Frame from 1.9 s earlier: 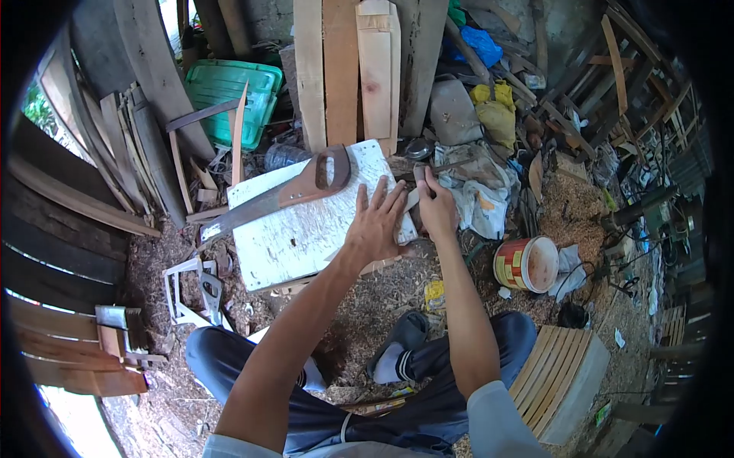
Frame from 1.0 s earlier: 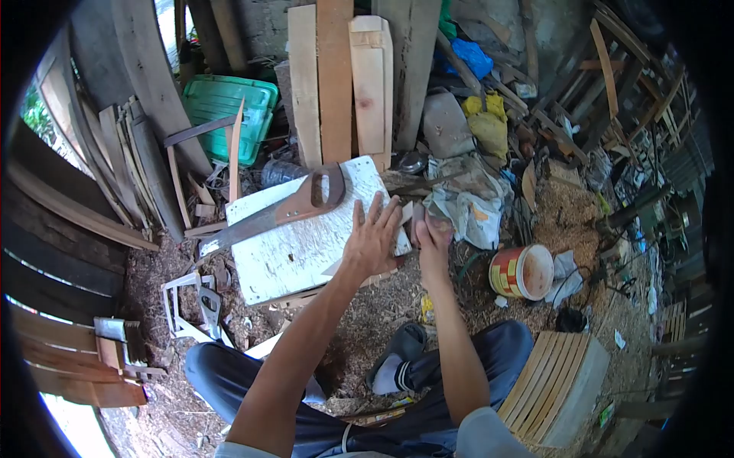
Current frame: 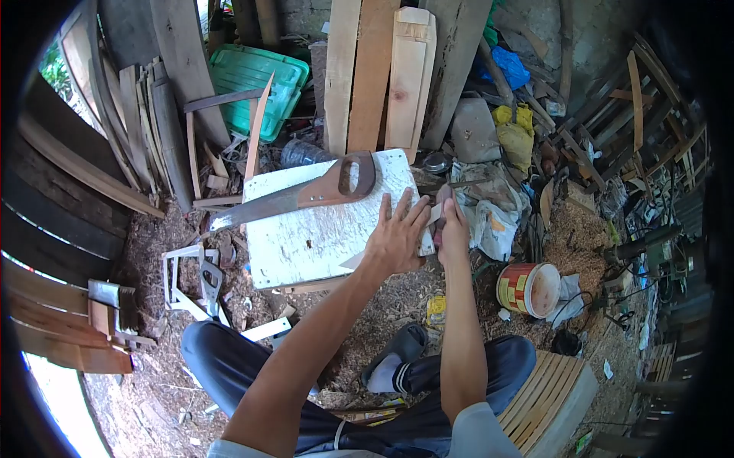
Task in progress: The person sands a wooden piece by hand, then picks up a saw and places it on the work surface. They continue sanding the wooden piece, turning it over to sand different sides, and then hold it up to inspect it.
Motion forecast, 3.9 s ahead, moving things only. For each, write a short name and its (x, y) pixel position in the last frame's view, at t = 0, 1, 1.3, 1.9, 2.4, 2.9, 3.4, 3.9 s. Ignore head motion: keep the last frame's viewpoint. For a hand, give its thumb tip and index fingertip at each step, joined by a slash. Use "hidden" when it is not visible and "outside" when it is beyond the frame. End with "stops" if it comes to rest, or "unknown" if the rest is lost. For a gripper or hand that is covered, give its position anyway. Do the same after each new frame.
dark reddish sanding block: (443, 208) (445, 216) (443, 221) (463, 224) (449, 214) (447, 206) (448, 218) (449, 219)
right hand: (449, 199)/(446, 190) (448, 210)/(445, 202) (446, 213)/(439, 203) (467, 214)/(460, 208) (458, 204)/(445, 205) (458, 197)/(450, 192) (452, 210)/(446, 204) (458, 213)/(448, 207)

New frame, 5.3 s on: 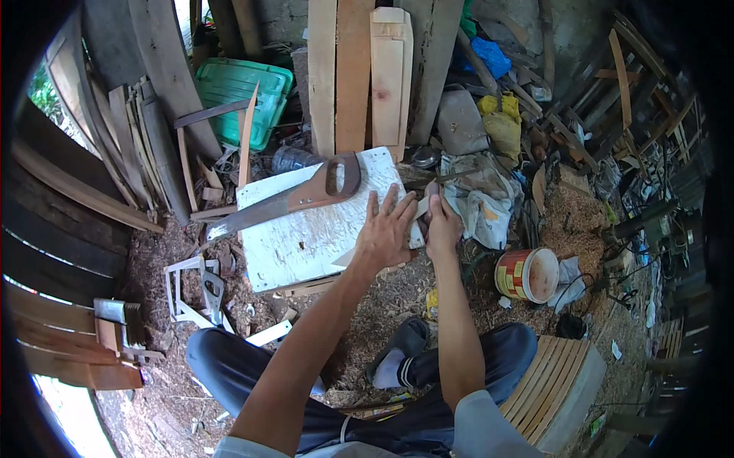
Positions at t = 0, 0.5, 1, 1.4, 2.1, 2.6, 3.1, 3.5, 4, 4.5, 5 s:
dark reddish sanding block: (432, 199) (435, 219) (437, 215) (443, 209) (440, 214) (440, 198) (441, 208) (442, 214) (443, 201) (442, 200) (442, 216)
right hand: (435, 195)/(434, 188) (431, 213)/(431, 205) (441, 205)/(437, 198) (442, 205)/(448, 194) (439, 204)/(448, 191) (439, 189)/(451, 180) (439, 204)/(452, 193) (440, 210)/(455, 197) (437, 199)/(455, 190) (440, 194)/(452, 186) (440, 212)/(456, 199)

